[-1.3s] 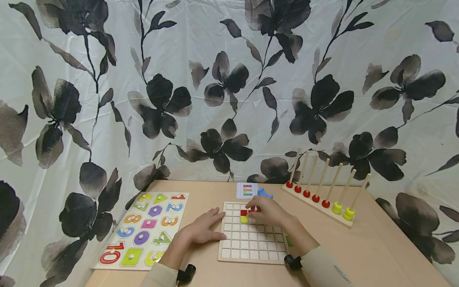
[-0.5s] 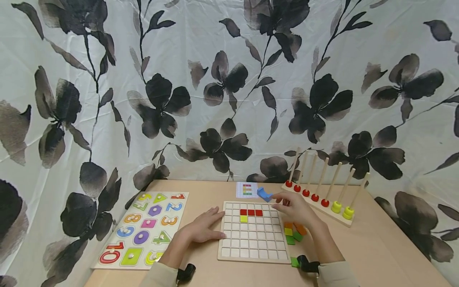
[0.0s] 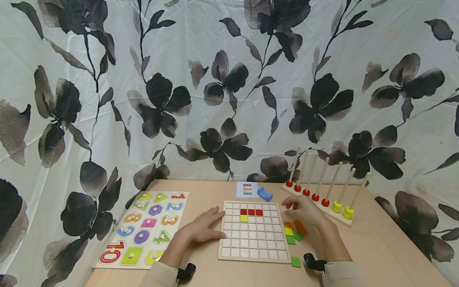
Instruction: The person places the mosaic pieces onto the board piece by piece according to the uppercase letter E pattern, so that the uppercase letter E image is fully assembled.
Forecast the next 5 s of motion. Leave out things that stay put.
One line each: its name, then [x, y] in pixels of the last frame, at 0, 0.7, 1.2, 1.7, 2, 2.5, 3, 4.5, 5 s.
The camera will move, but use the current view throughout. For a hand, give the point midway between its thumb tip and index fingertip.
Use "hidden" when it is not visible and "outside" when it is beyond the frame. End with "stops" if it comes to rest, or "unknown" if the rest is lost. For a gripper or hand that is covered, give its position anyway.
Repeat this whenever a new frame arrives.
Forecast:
orange square tile: [288, 225] [288, 225] [288, 225] [288, 224] [288, 222] [285, 218] [275, 207] [246, 223] [244, 225]
right hand: [283, 209] [285, 222] [286, 225] [285, 225] [285, 225] [283, 218] [274, 208] [244, 226] [242, 228]

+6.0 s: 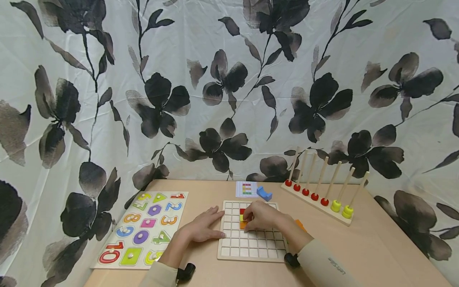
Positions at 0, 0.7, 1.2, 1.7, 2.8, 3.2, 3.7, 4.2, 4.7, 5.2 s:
orange square tile: [298, 222] [298, 222] [298, 222] [298, 222] [297, 223] [297, 223] [295, 221] [288, 215] [280, 206] [272, 202]
right hand: [242, 227] [257, 209] [270, 205] [281, 206] [295, 224] [296, 224] [293, 221] [286, 214] [280, 207] [272, 204]

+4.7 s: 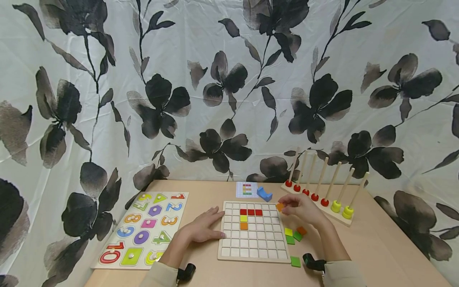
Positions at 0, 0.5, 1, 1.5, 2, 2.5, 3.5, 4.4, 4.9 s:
orange square tile: [280, 206] [272, 202] [259, 210] [254, 219] [252, 224] stops
right hand: [280, 208] [272, 204] [259, 212] [252, 221] [250, 227] [249, 228] [259, 214] [283, 208] [292, 219]

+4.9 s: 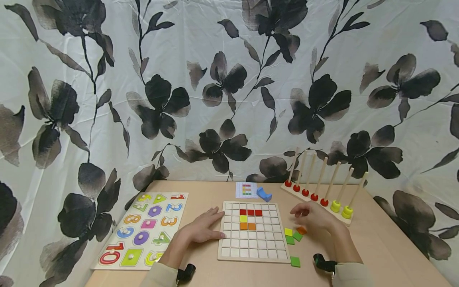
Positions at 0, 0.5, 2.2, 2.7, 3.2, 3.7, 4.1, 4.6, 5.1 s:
orange square tile: [302, 230] [301, 230] [295, 222] [289, 217] [278, 213] [269, 211] [264, 213] [261, 218] [261, 225]
right hand: [292, 219] [299, 230] [291, 223] [286, 217] [275, 214] [267, 211] [264, 214] [260, 221] [259, 226]

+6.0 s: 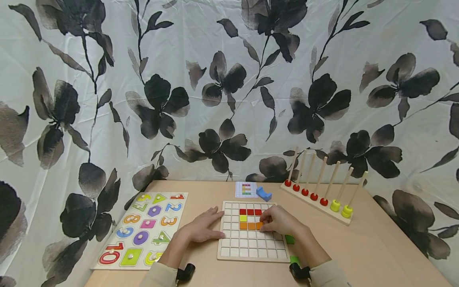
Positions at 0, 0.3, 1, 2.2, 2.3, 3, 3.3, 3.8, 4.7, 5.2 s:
yellow square tile: [288, 231] [288, 231] [288, 231] [287, 231] [287, 231] [287, 228] [287, 228] [288, 226] [267, 210] [257, 214]
right hand: [258, 228] [258, 228] [275, 213] [285, 230] [285, 231] [285, 230] [285, 230] [285, 227] [266, 208] [255, 216]

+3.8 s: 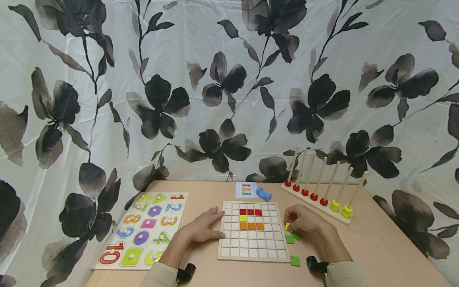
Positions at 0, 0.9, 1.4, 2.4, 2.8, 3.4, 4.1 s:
yellow square tile: [288, 226] [267, 210] [257, 214] [244, 231] stops
right hand: [285, 227] [266, 208] [255, 216] [242, 234] [241, 237] [242, 230] [262, 216]

